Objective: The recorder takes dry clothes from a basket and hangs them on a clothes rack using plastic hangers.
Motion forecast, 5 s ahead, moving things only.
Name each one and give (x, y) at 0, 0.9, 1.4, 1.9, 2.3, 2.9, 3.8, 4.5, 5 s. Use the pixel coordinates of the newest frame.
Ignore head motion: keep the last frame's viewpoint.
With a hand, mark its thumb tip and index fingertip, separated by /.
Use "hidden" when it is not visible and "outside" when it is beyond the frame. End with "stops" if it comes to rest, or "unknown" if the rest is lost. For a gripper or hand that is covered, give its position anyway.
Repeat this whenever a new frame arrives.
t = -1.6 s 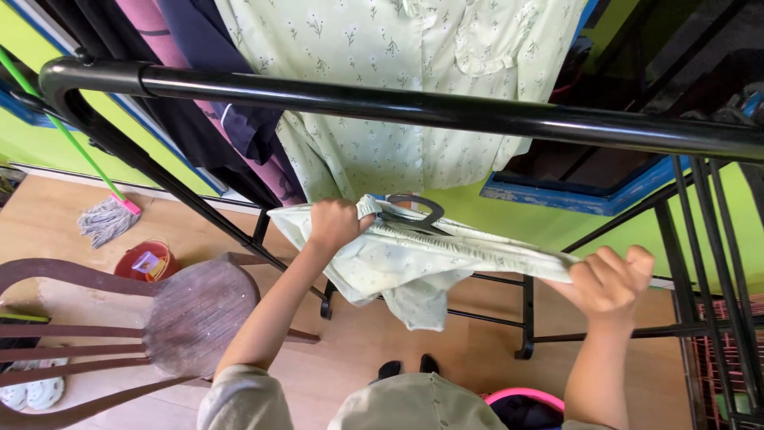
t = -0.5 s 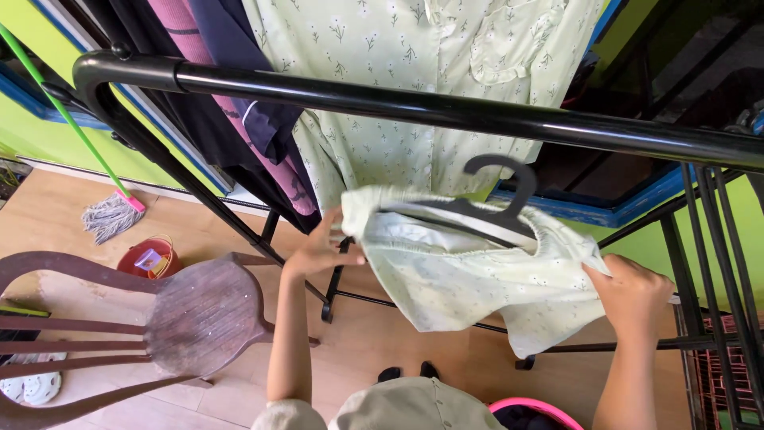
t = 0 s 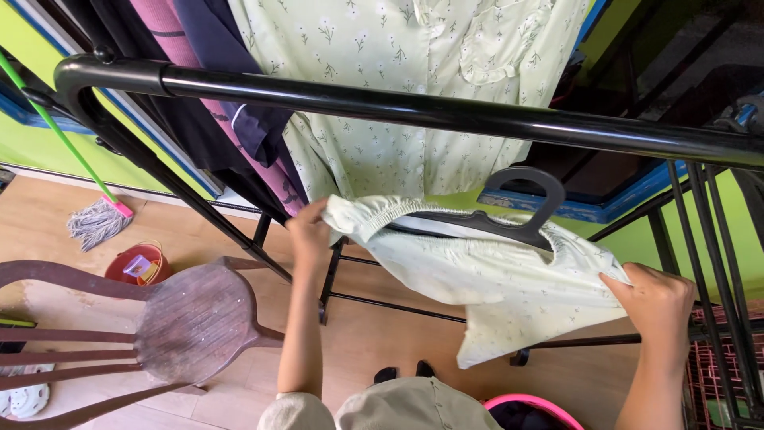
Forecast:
pale green floral shorts: (477, 272) (441, 268) (452, 266) (452, 268) (451, 261) (468, 268) (468, 251) (456, 271) (445, 261)
black plastic hanger: (507, 225) (495, 217) (494, 218) (500, 242) (514, 227) (468, 218) (416, 195) (462, 210) (469, 208)
left hand: (330, 213)/(332, 197) (294, 224)/(298, 211) (300, 220)/(299, 205) (268, 187)/(271, 174) (318, 159)/(313, 149) (384, 234)/(366, 219) (332, 222)/(313, 213) (352, 228)/(334, 212) (360, 213)/(330, 181)
right hand: (605, 273)/(627, 283) (587, 258)/(610, 273) (602, 260)/(617, 285) (602, 274)/(622, 283) (602, 265)/(641, 282) (609, 244)/(600, 237) (621, 258)/(628, 244) (578, 244)/(574, 237) (594, 240)/(592, 240)

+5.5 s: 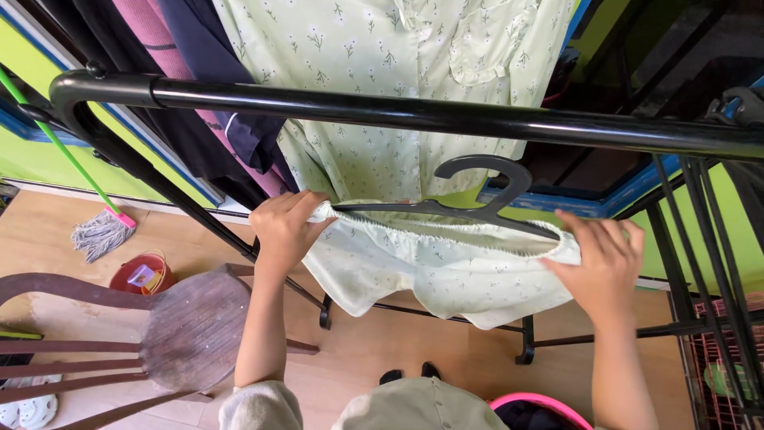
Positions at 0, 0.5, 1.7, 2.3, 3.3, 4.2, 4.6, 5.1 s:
pale green floral shorts: (436, 263) (448, 256) (446, 259) (445, 276) (472, 264) (461, 271) (466, 278) (452, 244)
black plastic hanger: (463, 211) (454, 197) (465, 203) (466, 219) (495, 205) (464, 217) (483, 228) (450, 173)
left hand: (339, 220)/(323, 201) (349, 191)/(342, 167) (359, 209)/(335, 191) (360, 228)/(333, 213) (396, 227)/(373, 213) (356, 214)/(337, 204) (380, 240)/(357, 219) (337, 198)/(314, 190)
right hand: (529, 254)/(561, 221) (579, 223)/(586, 242) (611, 236)/(618, 232) (555, 245)/(598, 248) (604, 219)/(640, 237) (568, 277)/(624, 287) (494, 262)/(482, 255) (458, 305)/(437, 291)

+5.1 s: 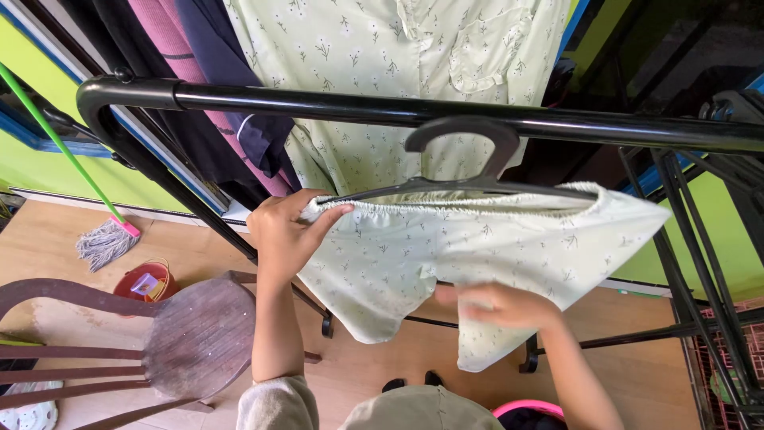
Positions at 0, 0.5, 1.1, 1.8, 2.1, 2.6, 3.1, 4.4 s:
pale green floral shorts: (460, 253) (439, 276) (435, 280) (448, 257) (438, 258) (434, 231) (438, 146) (453, 84)
black plastic hanger: (460, 184) (447, 216) (433, 218) (436, 186) (461, 193) (481, 127) (503, 10) outside
left hand: (349, 204)/(327, 197) (353, 222)/(337, 212) (343, 235)/(323, 239) (344, 204)/(311, 219) (369, 210)/(343, 213) (369, 146)/(356, 133) (375, 13)/outside (308, 40)/(278, 17)
right hand: (462, 315)/(441, 301) (565, 236)/(590, 218) (581, 252)/(582, 240) (571, 247)/(615, 222) (543, 209)/(580, 188) (579, 155)/(591, 124) (585, 60)/(605, 20) outside

